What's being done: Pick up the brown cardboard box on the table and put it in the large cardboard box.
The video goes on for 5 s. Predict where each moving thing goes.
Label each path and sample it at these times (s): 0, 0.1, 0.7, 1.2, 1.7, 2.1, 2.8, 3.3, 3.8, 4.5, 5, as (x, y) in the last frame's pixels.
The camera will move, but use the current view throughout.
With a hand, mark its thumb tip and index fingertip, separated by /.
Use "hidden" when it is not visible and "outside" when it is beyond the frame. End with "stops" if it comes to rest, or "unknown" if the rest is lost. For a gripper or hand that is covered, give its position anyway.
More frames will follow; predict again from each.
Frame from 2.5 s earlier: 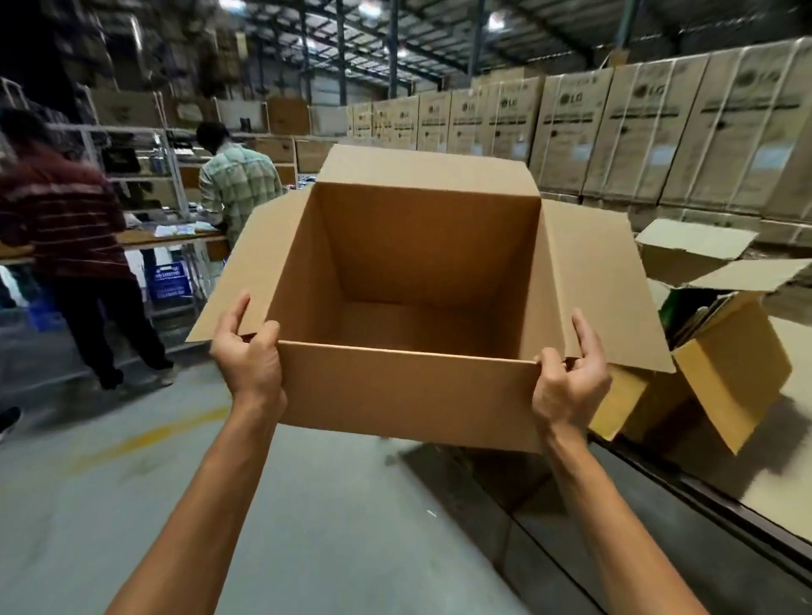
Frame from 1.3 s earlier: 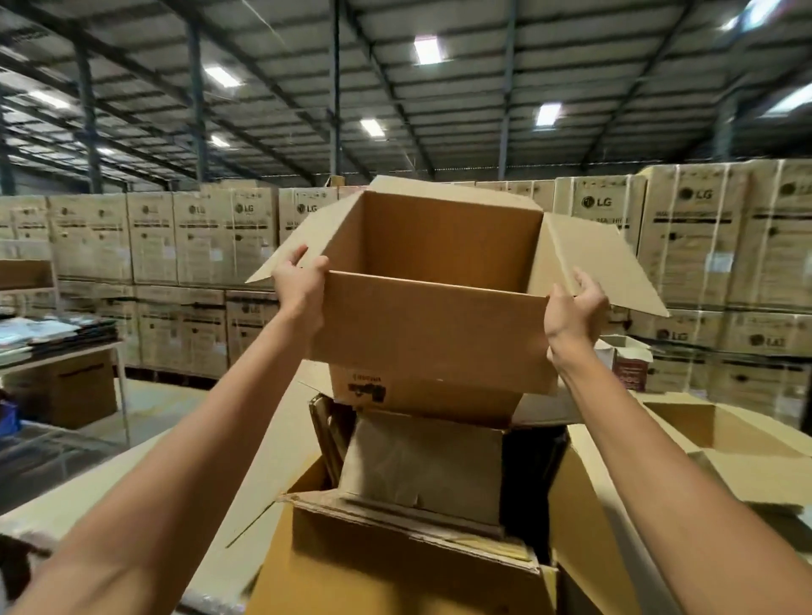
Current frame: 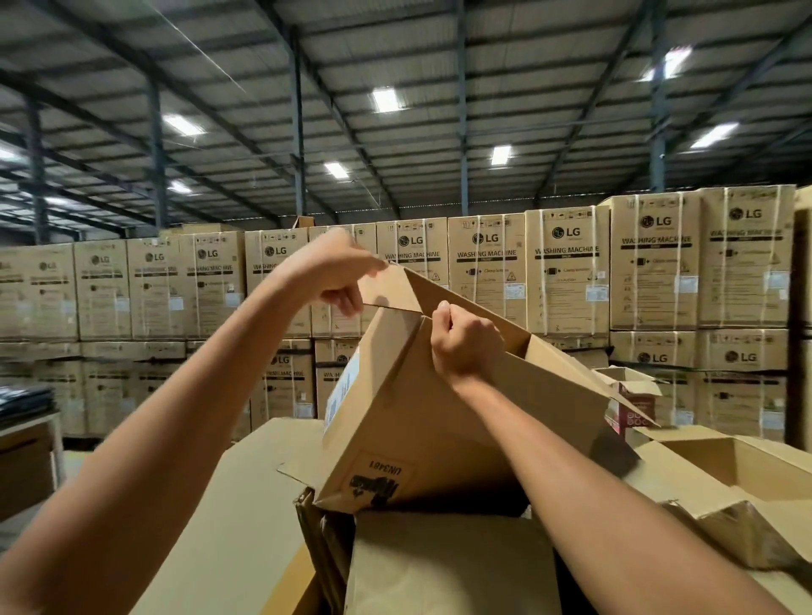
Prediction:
brown cardboard box with white label: (444, 399) (436, 398) (390, 381) (442, 376) (468, 389) (459, 396) (465, 449) (456, 478) (459, 484) (522, 419) (522, 419)
left hand: (380, 264)/(375, 279) (365, 233)/(363, 247) (350, 226)/(348, 229) (361, 275)/(363, 265) (378, 282)/(377, 281) (360, 321)/(370, 306) (376, 402)/(382, 393) (399, 402)/(392, 383) (395, 433)/(392, 432) outside/(665, 586) unknown
right hand: (448, 304)/(445, 335) (457, 304)/(459, 337) (463, 249)/(462, 288) (501, 276)/(503, 297) (545, 302)/(534, 329) (516, 312)/(530, 338) (526, 407)/(568, 398) (498, 443)/(512, 445) (503, 460)/(495, 442) outside unknown

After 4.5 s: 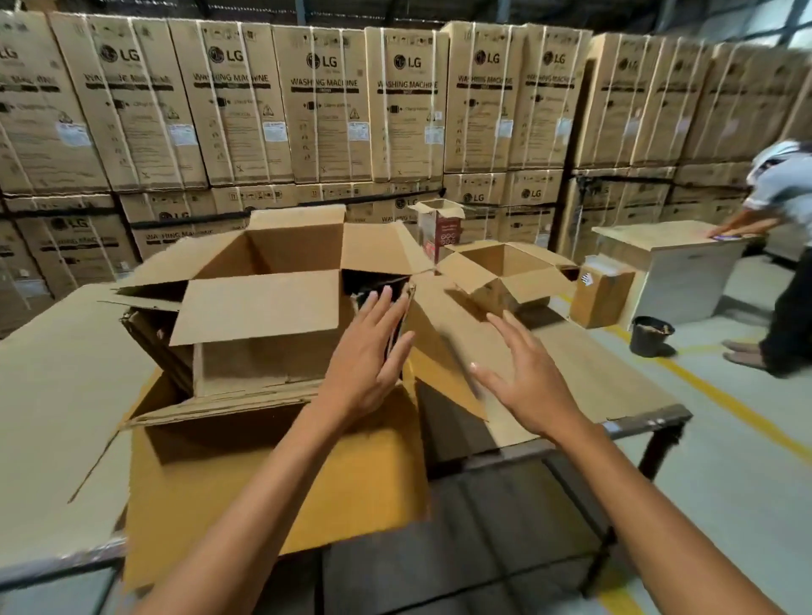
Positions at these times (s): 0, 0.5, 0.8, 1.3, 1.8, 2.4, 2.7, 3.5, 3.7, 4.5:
shallow brown cardboard box: (505, 279) (505, 279) (505, 279) (505, 279) (505, 279) (505, 279) (505, 279) (512, 283) (501, 292) (506, 299)
left hand: (411, 333)/(406, 293) (722, 535)/(698, 479) (791, 574)/(765, 524) (796, 463)/(780, 440) (788, 380)/(767, 365) (683, 302)/(668, 294) (626, 266)/(617, 260) (502, 263)/(490, 266) (491, 278)/(481, 282) (505, 279)/(496, 291)
right hand: (469, 361)/(490, 310) (799, 580)/outside outside outside outside (709, 316)/(698, 307) (645, 278)/(638, 268) (527, 244)/(520, 238) (517, 253)/(509, 248) (514, 251)/(508, 267)

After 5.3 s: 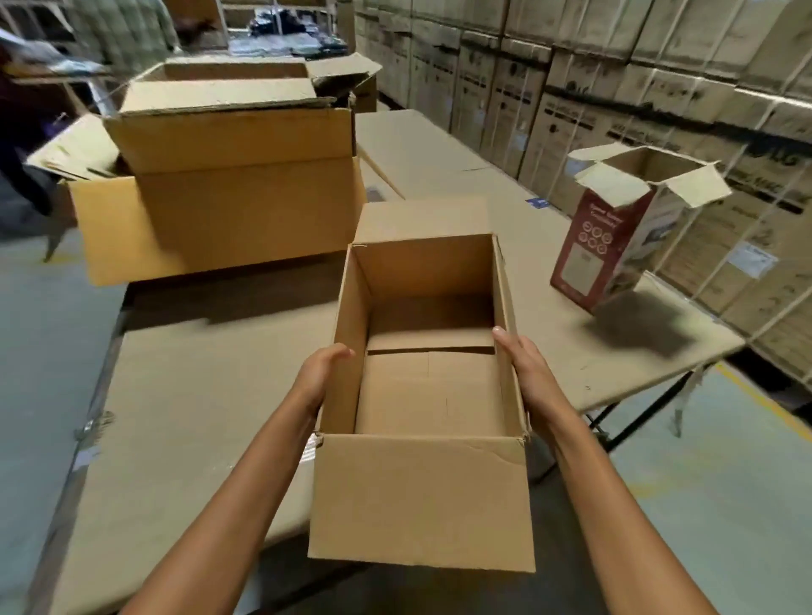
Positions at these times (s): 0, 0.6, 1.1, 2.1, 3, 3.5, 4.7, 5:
shallow brown cardboard box: (425, 374) (126, 577) outside outside outside outside (207, 94) (211, 88)
left hand: (356, 347)/(359, 356) outside outside outside outside outside (210, 72)/(225, 67) (216, 70)/(233, 56)
right hand: (494, 330)/(495, 336) (178, 485)/(194, 473) outside outside outside outside (186, 80)/(195, 88) (186, 76)/(204, 84)

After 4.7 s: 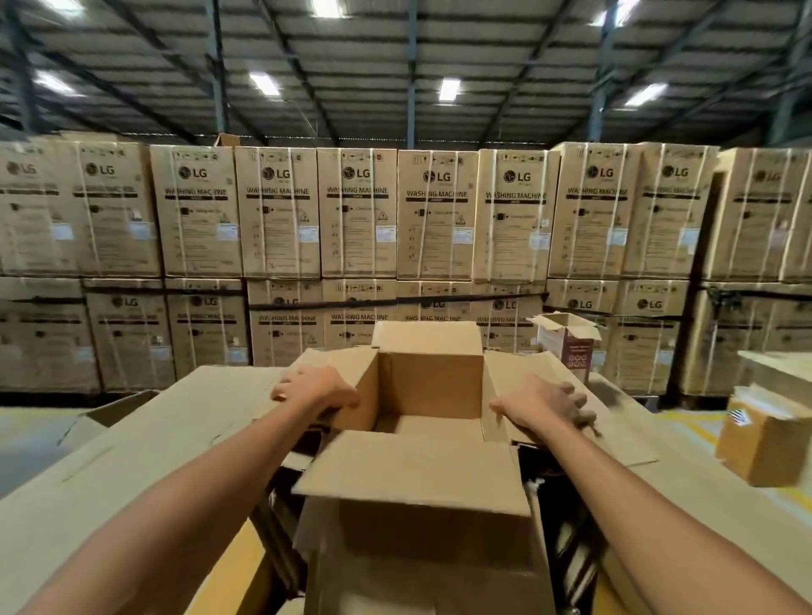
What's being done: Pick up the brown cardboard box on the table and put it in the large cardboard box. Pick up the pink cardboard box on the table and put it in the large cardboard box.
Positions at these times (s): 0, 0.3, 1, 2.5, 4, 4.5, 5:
shallow brown cardboard box: (425, 418) (427, 407) (428, 397) hidden hidden hidden hidden
left hand: (363, 399)/(326, 389) (368, 393)/(341, 369) (395, 383)/(373, 360) outside outside (763, 386)/(745, 372) (693, 337)/(678, 327)
right hand: (489, 402)/(525, 398) (477, 399)/(495, 395) (467, 396)/(484, 373) unknown

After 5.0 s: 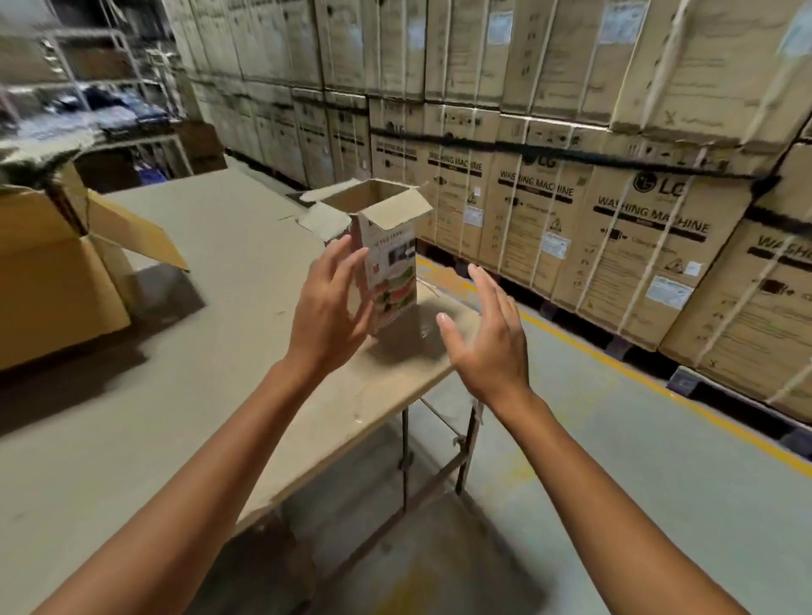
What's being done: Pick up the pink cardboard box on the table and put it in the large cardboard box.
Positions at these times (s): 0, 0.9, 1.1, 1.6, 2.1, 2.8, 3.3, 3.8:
small pink printed cardboard box: (378, 256) (374, 262) (369, 256) (295, 262) (139, 473) outside hidden hidden
left hand: (370, 293)/(360, 254) (359, 196)/(354, 190) (346, 196)/(347, 194) (276, 218)/(272, 224) (101, 475)/(40, 494) unknown
right hand: (443, 312)/(472, 267) (381, 188)/(382, 206) (386, 186)/(391, 208) (336, 203)/(327, 188) (201, 363)/(152, 325) outside unknown

